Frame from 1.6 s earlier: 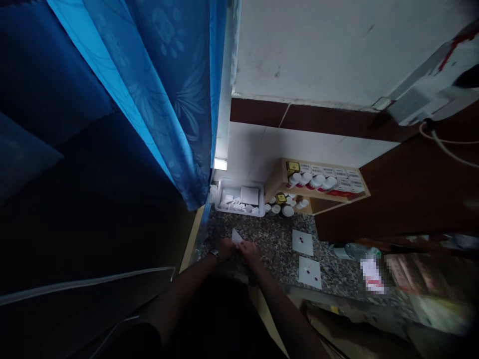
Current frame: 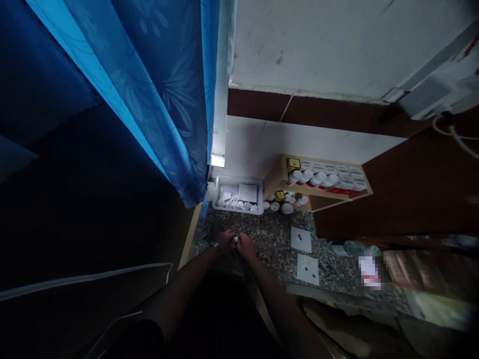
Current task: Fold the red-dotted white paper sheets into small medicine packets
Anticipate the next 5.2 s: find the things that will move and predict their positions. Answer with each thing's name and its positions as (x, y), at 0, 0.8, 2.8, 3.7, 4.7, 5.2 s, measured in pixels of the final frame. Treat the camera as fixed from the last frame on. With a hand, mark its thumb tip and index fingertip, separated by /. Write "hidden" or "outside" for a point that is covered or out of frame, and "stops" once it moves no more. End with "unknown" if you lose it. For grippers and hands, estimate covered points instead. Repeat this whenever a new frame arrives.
left hand: (231, 241)/(233, 241) (230, 255)/(233, 253) (225, 259)/(231, 251) stops

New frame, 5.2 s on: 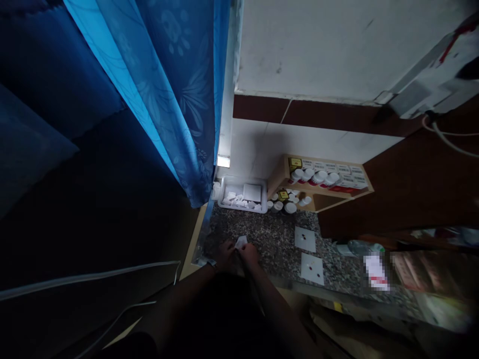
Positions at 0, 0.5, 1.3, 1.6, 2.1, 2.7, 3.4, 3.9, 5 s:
left hand: (233, 256)/(237, 249) (235, 263)/(240, 250) (234, 262)/(241, 253) (235, 262)/(241, 250) (237, 247)/(238, 239) (241, 244)/(241, 243) (241, 245)/(242, 246) (243, 251)/(238, 253) (241, 243)/(240, 246)
right hand: (240, 249)/(241, 252) (243, 250)/(247, 254) (241, 240)/(239, 239) (244, 242)/(243, 242) (240, 240)/(240, 240) (243, 242)/(240, 238) (243, 246)/(237, 242) (238, 243)/(242, 246) (242, 251)/(238, 249)

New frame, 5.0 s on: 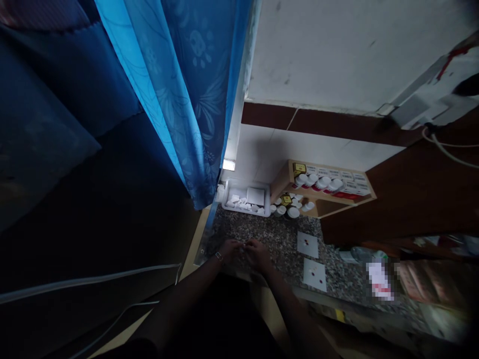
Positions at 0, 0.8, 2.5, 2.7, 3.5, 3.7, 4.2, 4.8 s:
right hand: (246, 253)/(242, 250) (244, 248)/(245, 252) (243, 250)/(241, 250) (248, 253)/(242, 248) (246, 245)/(243, 248) (245, 247)/(242, 249) (249, 241)/(248, 246) (247, 241)/(247, 240)

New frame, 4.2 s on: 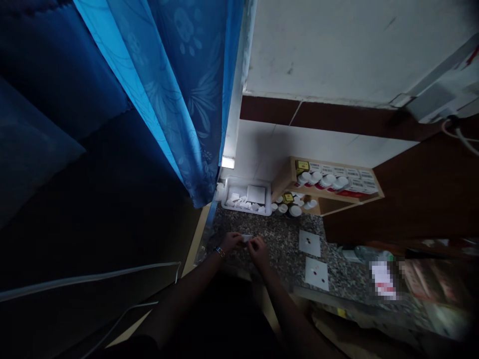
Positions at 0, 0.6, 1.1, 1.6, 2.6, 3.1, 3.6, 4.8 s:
left hand: (246, 238)/(243, 239) (249, 242)/(242, 240) (245, 246)/(245, 242) (245, 246)/(246, 242) (240, 247)/(243, 248) (241, 246)/(241, 248) (246, 241)/(245, 247) (251, 233)/(248, 228)
right hand: (249, 242)/(248, 247) (247, 242)/(248, 241) (247, 245)/(249, 249) (248, 246)/(248, 248) (244, 245)/(244, 249) (247, 245)/(245, 251) (249, 247)/(246, 243) (250, 235)/(251, 235)

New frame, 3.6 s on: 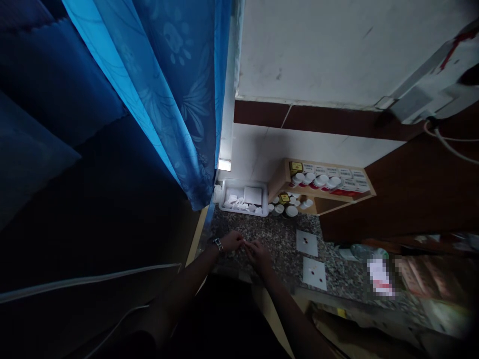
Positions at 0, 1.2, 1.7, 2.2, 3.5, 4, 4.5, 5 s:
red-dotted white paper sheet: (307, 242) (307, 242) (307, 242) (307, 242) (308, 242) (268, 240) (252, 242) (251, 242)
red-dotted white paper sheet: (314, 273) (314, 273) (314, 273) (314, 273) (314, 273) (314, 273) (314, 273) (298, 258)
left hand: (243, 242)/(242, 248) (247, 234)/(245, 229) (243, 229)/(243, 232) unknown
right hand: (246, 248)/(243, 244) (247, 237)/(248, 236) (246, 234)/(250, 229) (246, 233)/(246, 232) (294, 251)/(299, 248) (263, 257)/(264, 251) (267, 262)/(268, 254) (286, 268)/(289, 263)

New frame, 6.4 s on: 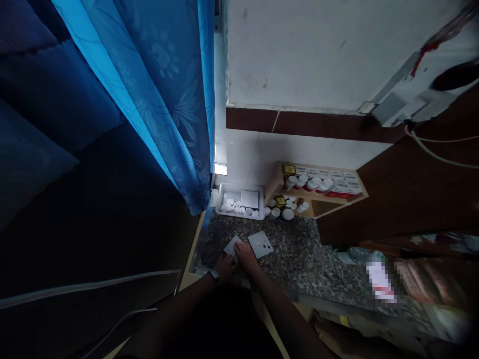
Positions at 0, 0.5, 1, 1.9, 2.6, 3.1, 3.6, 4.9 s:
left hand: (235, 271)/(238, 266) (236, 270)/(237, 267) (236, 262)/(235, 263) (238, 266)/(236, 266) (234, 256)/(234, 259) (232, 261)/(232, 263) unknown
right hand: (237, 253)/(232, 247) (242, 254)/(237, 246) (243, 259)/(238, 255) (245, 264)/(239, 255) (245, 262)/(240, 259) (241, 256)/(237, 248) (243, 258)/(235, 248) (243, 246)/(244, 247)

